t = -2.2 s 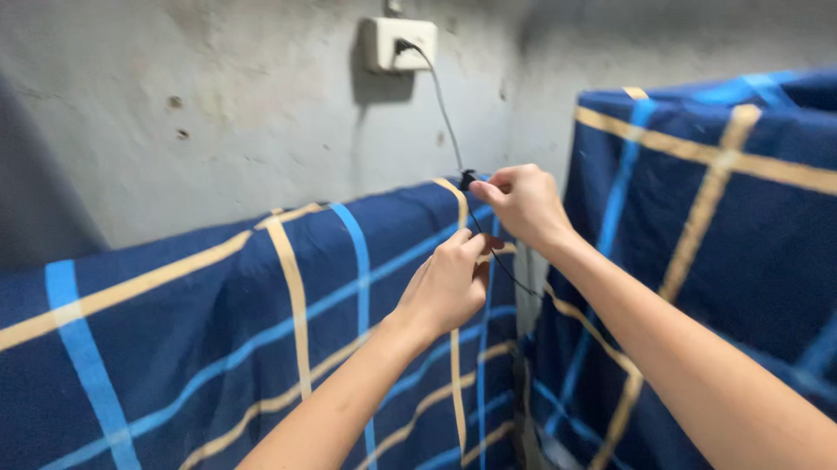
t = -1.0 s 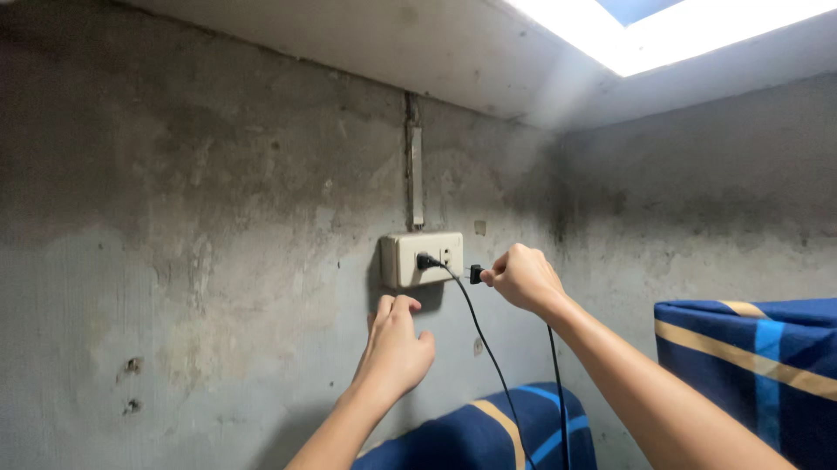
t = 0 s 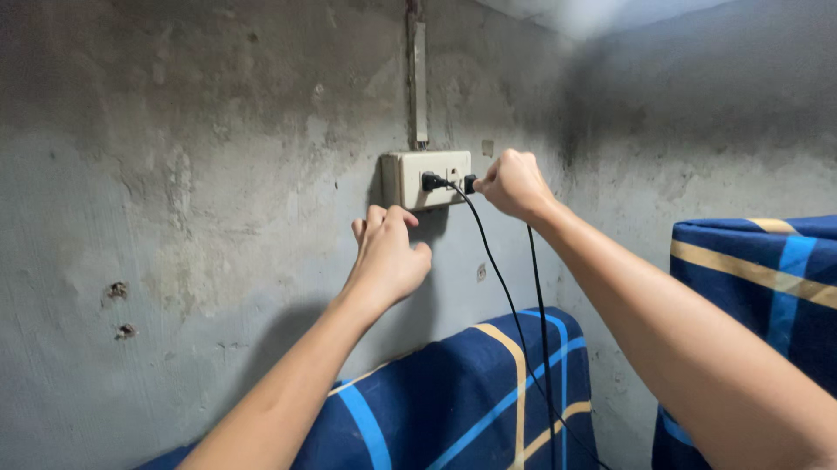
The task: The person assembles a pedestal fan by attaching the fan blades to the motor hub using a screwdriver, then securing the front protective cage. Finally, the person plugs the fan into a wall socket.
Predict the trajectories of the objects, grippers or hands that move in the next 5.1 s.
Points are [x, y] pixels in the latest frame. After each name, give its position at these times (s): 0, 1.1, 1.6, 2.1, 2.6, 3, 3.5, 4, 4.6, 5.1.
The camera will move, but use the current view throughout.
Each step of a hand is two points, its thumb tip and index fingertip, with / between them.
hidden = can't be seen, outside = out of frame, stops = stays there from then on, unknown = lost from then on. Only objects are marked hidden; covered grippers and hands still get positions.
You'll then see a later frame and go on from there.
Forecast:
black power cord with two-prong plug: [471, 184] outside outside outside outside outside outside outside outside outside
left hand: [419, 248]/[409, 222] outside outside outside outside outside outside outside outside outside
right hand: [477, 184]/[487, 182] outside outside outside outside outside outside outside outside outside

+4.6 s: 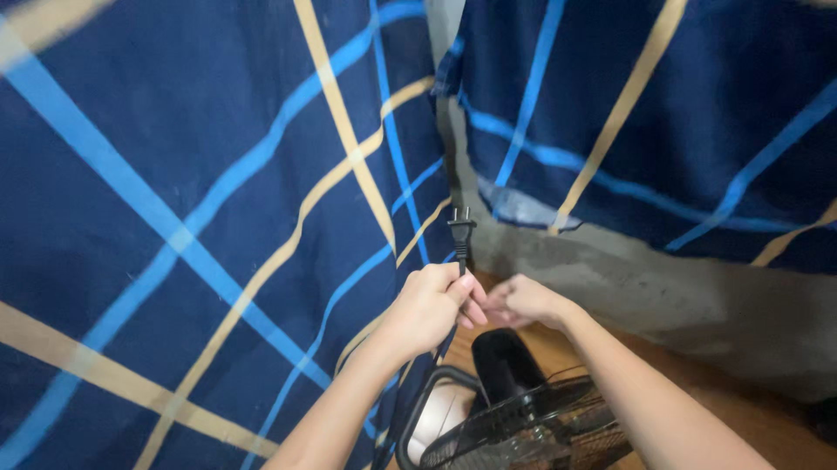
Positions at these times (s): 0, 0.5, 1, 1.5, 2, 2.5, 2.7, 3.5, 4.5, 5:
black power cord with two-prong plug: [460, 231] outside hidden hidden hidden hidden hidden hidden [355, 46] [355, 46]
left hand: [468, 275]/[477, 298] [401, 105]/[427, 145] unknown
right hand: [503, 305]/[482, 305] outside/[357, 46] unknown

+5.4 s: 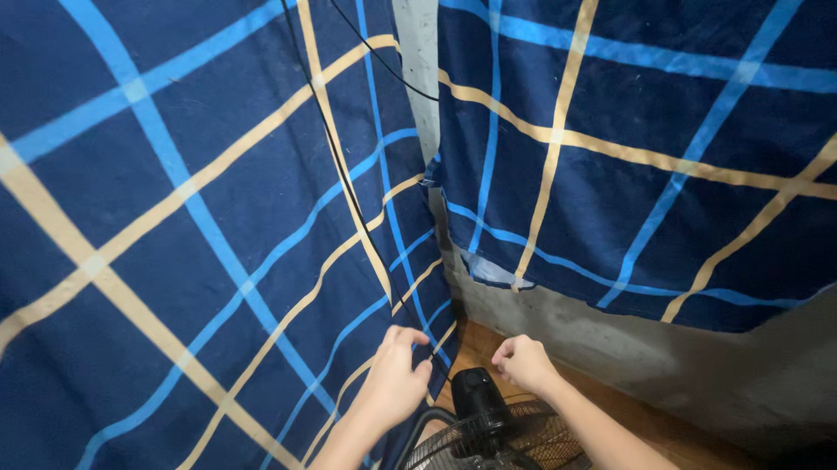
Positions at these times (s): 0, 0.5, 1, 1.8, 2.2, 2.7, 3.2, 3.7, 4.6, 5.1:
left hand: [428, 363]/[423, 342] [425, 371]/[426, 357] [424, 376]/[427, 366] [446, 412]/[446, 401] [445, 414]/[444, 404] [416, 417]/[412, 399] [430, 428]/[409, 397] outside/[371, 432] outside outside
right hand: [500, 360]/[498, 364] [494, 357]/[486, 356] [467, 374]/[476, 363] [470, 371]/[472, 357] [470, 363]/[468, 358] [468, 356]/[472, 351] [528, 385]/[529, 363] outside/[644, 438] outside/[723, 463] outside/[713, 461]

